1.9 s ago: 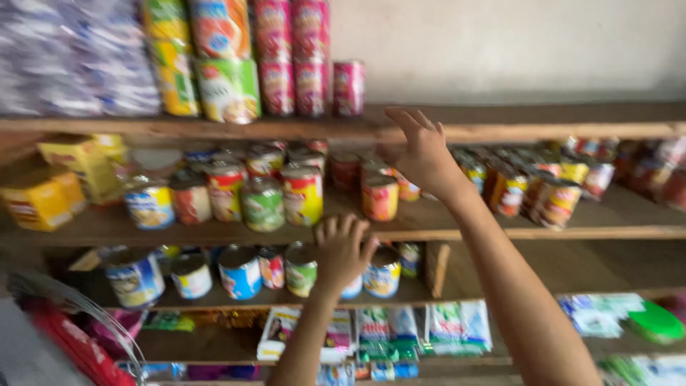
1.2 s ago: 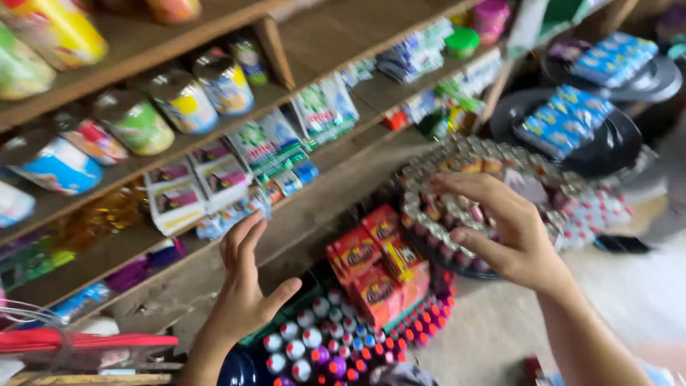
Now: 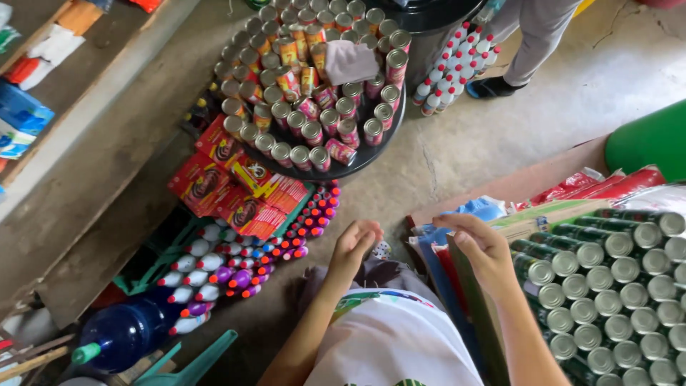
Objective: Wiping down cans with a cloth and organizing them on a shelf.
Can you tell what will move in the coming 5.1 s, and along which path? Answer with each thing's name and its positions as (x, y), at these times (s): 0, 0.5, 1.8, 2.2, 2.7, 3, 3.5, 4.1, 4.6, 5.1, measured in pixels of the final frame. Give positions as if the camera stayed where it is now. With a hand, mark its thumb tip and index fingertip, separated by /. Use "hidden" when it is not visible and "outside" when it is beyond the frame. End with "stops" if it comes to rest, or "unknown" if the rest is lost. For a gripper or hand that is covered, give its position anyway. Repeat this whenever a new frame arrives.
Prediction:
grey cloth: (349, 61) (349, 61) (433, 70) (501, 63) (494, 72) (500, 67) (522, 57) (492, 60) outside (477, 7)
pink Bongga can: hidden hidden hidden (460, 1) (460, 1) (460, 1) (435, 53) (477, 7) outside outside
left hand: (373, 233)/(378, 228) (414, 135)/(418, 136) (405, 24)/(422, 28) (477, 19)/(492, 35) (494, 30)/(497, 29) (514, 22)/(501, 8) (442, 55)/(425, 52) (470, 12)/(465, 17) outside outside
right hand: (457, 234)/(445, 219) (543, 171)/(529, 153) outside outside (526, 8)/(515, 5) (528, 17)/(515, 22) (555, 7)/(538, 10) (511, 22)/(507, 18) outside outside

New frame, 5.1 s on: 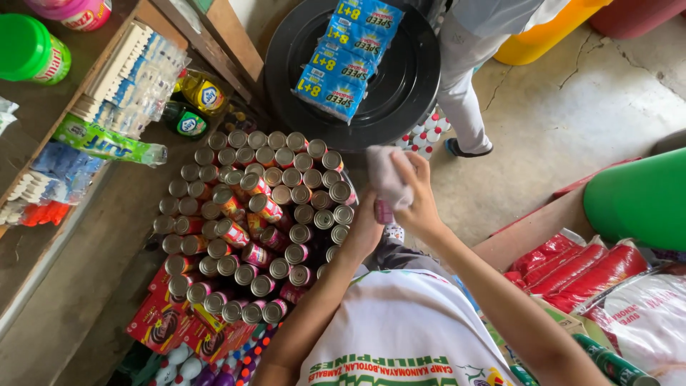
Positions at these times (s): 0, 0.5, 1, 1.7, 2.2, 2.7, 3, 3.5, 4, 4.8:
grey cloth: (389, 175) (391, 186) (386, 213) (420, 167) (385, 212) (376, 227) (405, 172) (418, 181) (400, 196) (404, 190)
pink Bongga can: (383, 208) (382, 191) (392, 181) (392, 194) (390, 184) (377, 180) (377, 193) (388, 194) (376, 197) hidden
left hand: (373, 185)/(387, 174) (374, 185)/(391, 171) (384, 185)/(390, 177) (374, 176)/(396, 174) (394, 196)/(404, 182) (362, 177)/(397, 189) (364, 177)/(386, 173) (396, 212)/(394, 190) (379, 210)/(371, 176) (403, 218)/(389, 179)
right hand: (393, 200)/(394, 156) (383, 213)/(392, 174) (388, 231)/(384, 202) (407, 197)/(419, 151) (384, 233)/(383, 203) (382, 252)/(371, 226) (390, 204)/(404, 156) (410, 200)/(407, 182) (411, 228)/(389, 189) (402, 215)/(396, 173)

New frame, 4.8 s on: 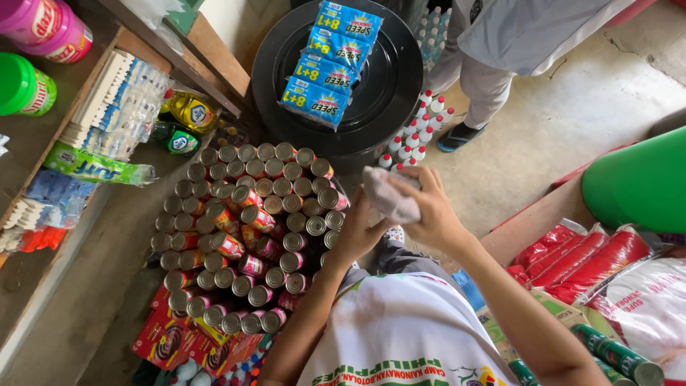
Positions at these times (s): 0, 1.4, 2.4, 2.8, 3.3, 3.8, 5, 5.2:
grey cloth: (390, 194) (388, 227) (342, 232) (316, 220) (311, 233) stops
pink Bongga can: hidden (365, 197) (323, 256) (322, 255) (374, 198) (372, 179) (267, 309) outside
left hand: (398, 219)/(381, 182) (348, 198)/(365, 190) (303, 256)/(321, 243) (305, 248)/(337, 240) (352, 216)/(383, 213) (350, 199)/(387, 192) (303, 314)/(274, 318) outside
right hand: (396, 217)/(385, 176) (396, 252)/(378, 214) (338, 251)/(340, 224) (337, 232)/(333, 232) (389, 184)/(375, 179) (394, 166)/(357, 165) (259, 309)/(247, 301) outside

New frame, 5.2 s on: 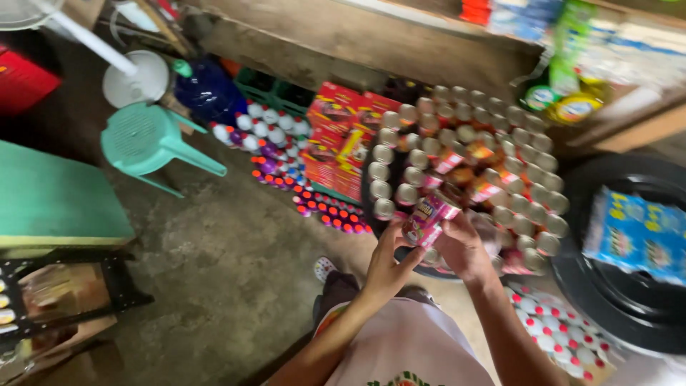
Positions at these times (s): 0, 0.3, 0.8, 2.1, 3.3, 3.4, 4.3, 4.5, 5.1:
pink Bongga can: (429, 221) (300, 180) (165, 125) outside outside outside hidden hidden hidden
left hand: (424, 251)/(408, 222) (299, 212)/(276, 183) (173, 158)/(151, 138) outside outside outside outside outside outside
right hand: (447, 222)/(426, 201) (312, 177)/(301, 164) (165, 111)/(168, 108) outside outside outside unknown

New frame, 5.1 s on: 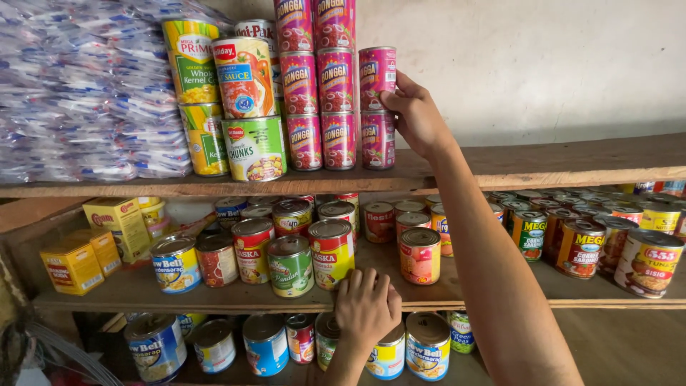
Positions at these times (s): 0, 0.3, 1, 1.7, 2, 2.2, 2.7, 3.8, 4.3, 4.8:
left hand: (389, 288)/(381, 289) (391, 288)/(383, 289) (393, 290)/(384, 292) (409, 291)/(399, 294) (420, 295)/(423, 292) outside/(509, 385) outside outside outside outside
right hand: (383, 94)/(376, 69) (384, 94)/(381, 67) (386, 100)/(383, 71) (490, 192)/(503, 151) outside outside unknown

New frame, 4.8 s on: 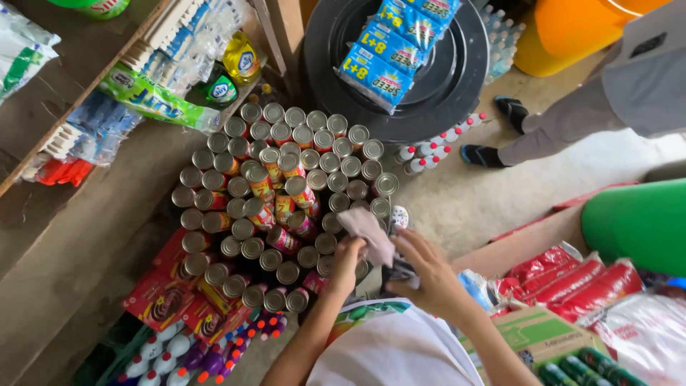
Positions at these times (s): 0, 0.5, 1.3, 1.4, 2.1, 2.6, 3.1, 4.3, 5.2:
grey cloth: (368, 235) (438, 228) (450, 146) (450, 145) (412, 143) (444, 156) (432, 154) (427, 158) (444, 169)
pink Bongga can: hidden (384, 211) (431, 150) (433, 150) (401, 184) (431, 199) (419, 190) (417, 183) (432, 178)
left hand: (362, 240)/(367, 240) (409, 216)/(392, 216) (427, 151)/(420, 136) (425, 153)/(416, 137) (387, 160)/(402, 143) (427, 176)/(441, 169) (410, 160)/(431, 151) (399, 159)/(420, 151) (451, 192)/(430, 156)
right hand: (389, 287)/(392, 237) (446, 226)/(445, 219) (500, 136)/(452, 126) (476, 129)/(453, 117) (416, 171)/(438, 125) (457, 192)/(481, 148) (442, 186)/(466, 137) (436, 180)/(455, 138) (461, 185)/(456, 158)

